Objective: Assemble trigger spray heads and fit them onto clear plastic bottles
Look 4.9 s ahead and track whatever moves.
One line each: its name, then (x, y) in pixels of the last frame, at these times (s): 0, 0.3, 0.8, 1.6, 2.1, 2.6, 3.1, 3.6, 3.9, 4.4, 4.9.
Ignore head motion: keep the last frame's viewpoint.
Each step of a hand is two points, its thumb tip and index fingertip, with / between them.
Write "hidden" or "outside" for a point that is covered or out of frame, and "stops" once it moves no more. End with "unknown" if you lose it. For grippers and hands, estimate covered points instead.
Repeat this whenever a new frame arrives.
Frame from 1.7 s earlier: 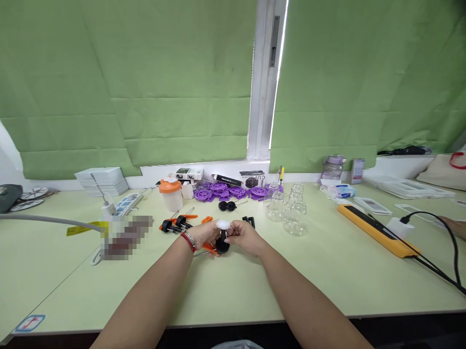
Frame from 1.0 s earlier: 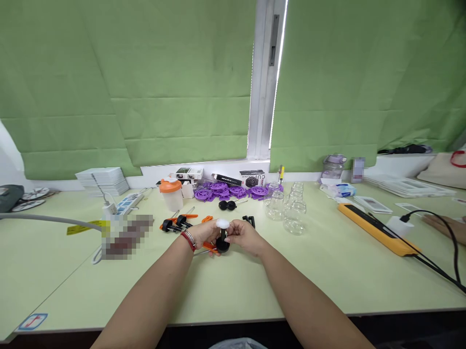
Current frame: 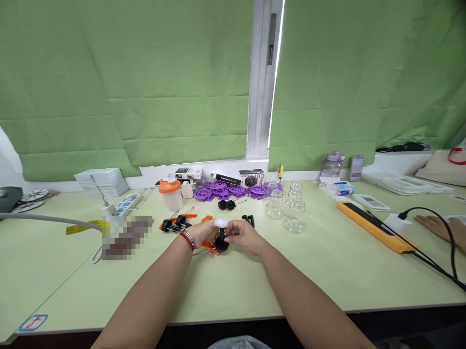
black spray head with orange trigger: (221, 242) (222, 243) (222, 242) (208, 235) (212, 223) (189, 215) (186, 223) (179, 227) (179, 224) (186, 227) (185, 222)
black spray head body with dip tube: (231, 205) (231, 205) (231, 205) (231, 205) (231, 205) (231, 205) (231, 205) (231, 205) (231, 205) (231, 205) (211, 208)
left hand: (229, 223)/(229, 237) (229, 223)/(230, 237) (230, 221)/(230, 237) (230, 220)/(230, 227) (232, 233)/(227, 208) (190, 211)/(194, 207) (188, 216)/(191, 216) (189, 217)/(193, 215) (191, 218)/(196, 217) (192, 220)/(200, 218) (202, 213)/(203, 208)
right hand: (225, 242)/(228, 234) (224, 241)/(226, 234) (224, 241)/(227, 234) (228, 227)/(231, 231) (228, 230)/(229, 234) (236, 224)/(234, 219) (238, 221)/(238, 218) (237, 206)/(235, 210) (234, 205)/(232, 208) (234, 203)/(236, 206) (220, 211)/(220, 217)

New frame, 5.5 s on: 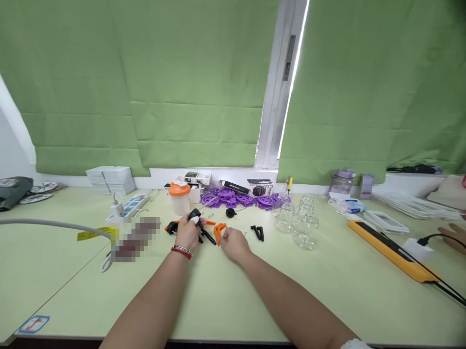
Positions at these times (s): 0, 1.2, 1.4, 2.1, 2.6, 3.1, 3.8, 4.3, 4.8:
black spray head body with dip tube: (194, 215) (202, 222) (218, 227) (230, 237) (222, 232) (211, 225) (209, 225) (211, 227) (222, 233)
orange trigger lever: (220, 231) (247, 216) (256, 222) (247, 239) (235, 228) (224, 221) (220, 221) (223, 223) (231, 226)
left hand: (198, 219)/(195, 213) (213, 220)/(209, 216) (228, 228)/(224, 224) (243, 246)/(240, 234) (224, 220)/(228, 222) (212, 215)/(214, 216) (210, 215)/(212, 216) (213, 216)/(214, 218) (223, 220)/(227, 224)
right hand: (222, 240)/(223, 240) (250, 226)/(253, 232) (258, 234)/(261, 239) (253, 246)/(255, 252) (248, 242)/(250, 248) (242, 245)/(239, 245) (229, 240)/(227, 241) (228, 246)/(228, 247) (234, 247)/(226, 247)

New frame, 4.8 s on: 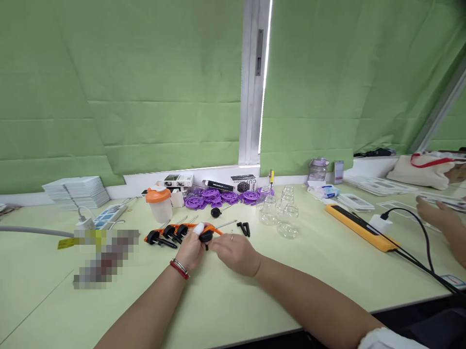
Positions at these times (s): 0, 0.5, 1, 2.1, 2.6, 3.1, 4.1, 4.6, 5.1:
black spray head body with dip tube: (205, 237) (222, 247) (222, 247) (220, 247) (225, 252) (213, 238) (204, 235) stops
orange trigger lever: (213, 229) (231, 241) (222, 241) (215, 245) (217, 237) (219, 229) (206, 220) (208, 222) (210, 225)
black plastic handle piece: (241, 228) (241, 228) (241, 228) (241, 228) (241, 228) (242, 229) (229, 234) (225, 237) (225, 240)
left hand: (206, 223)/(210, 226) (220, 230)/(227, 236) (221, 229)/(222, 239) (217, 228)/(221, 233) (230, 250)/(232, 236) (223, 236)/(221, 231) (210, 227)/(206, 221) (216, 238)/(209, 224) (216, 243)/(209, 226)
right hand: (219, 250)/(211, 250) (224, 224)/(225, 222) (221, 233)/(219, 231) (223, 255)/(214, 245) (220, 254)/(216, 255) (244, 224)/(243, 225) (233, 235)/(232, 236) (231, 238)/(228, 239) (230, 244)/(224, 245)

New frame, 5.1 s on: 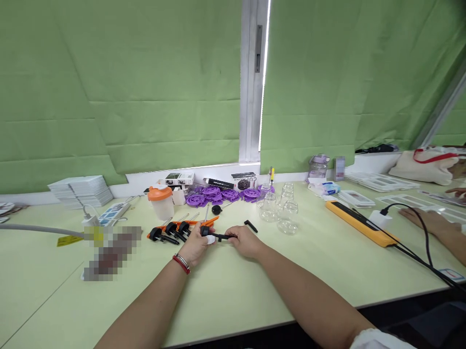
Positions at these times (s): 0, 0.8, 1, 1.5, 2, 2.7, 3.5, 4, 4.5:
black spray head body with dip tube: (205, 231) (205, 230) (205, 230) (207, 227) (208, 222) (214, 223) (217, 226) (219, 229) (221, 236)
black plastic handle piece: (225, 237) (225, 236) (225, 236) (222, 238) (221, 236) (223, 243) (226, 248) (226, 248) (225, 252)
right hand: (231, 240)/(225, 241) (231, 241)/(219, 237) (231, 241)/(220, 237) (226, 245)/(215, 233) (223, 245)/(215, 232) (221, 246)/(216, 244) (224, 244)/(221, 248) (224, 244)/(219, 244) (222, 246)/(214, 226)

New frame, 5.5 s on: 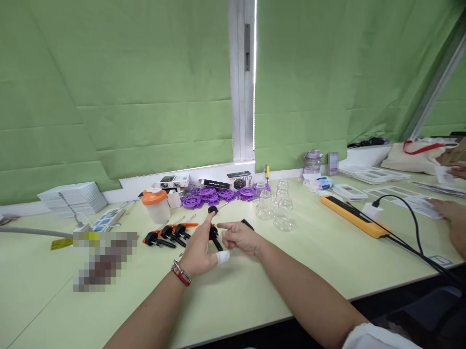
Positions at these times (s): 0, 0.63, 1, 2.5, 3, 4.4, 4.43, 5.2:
black spray head body with dip tube: (213, 233) (216, 252) stops
left hand: (224, 251)/(215, 213) (217, 233)/(224, 232) (216, 232)/(224, 233) (220, 232)/(223, 241) stops
right hand: (222, 230)/(216, 227) (233, 231)/(232, 237) (231, 238)/(230, 238) (218, 245)/(219, 241) stops

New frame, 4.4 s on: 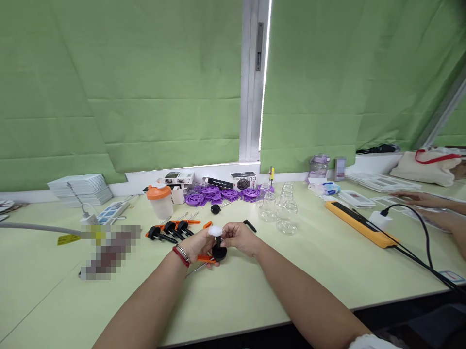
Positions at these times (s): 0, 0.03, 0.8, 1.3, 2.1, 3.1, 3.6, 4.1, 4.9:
black spray head body with dip tube: (218, 252) (218, 252) (218, 252) (219, 252) (219, 252) (218, 250) (220, 237) (224, 238) (218, 230)
left hand: (224, 229)/(227, 242) (224, 229)/(227, 242) (223, 229)/(228, 243) (223, 231)/(228, 242) (224, 230)/(228, 242) (219, 225)/(228, 239) (230, 246)/(225, 222) (232, 254)/(229, 217) (228, 248)/(223, 212)
right hand: (221, 247)/(223, 238) (221, 247)/(223, 238) (221, 246)/(222, 237) (221, 245)/(222, 240) (221, 246)/(222, 239) (221, 237)/(220, 238) (228, 227)/(222, 240) (228, 225)/(220, 232) (227, 230)/(224, 230)

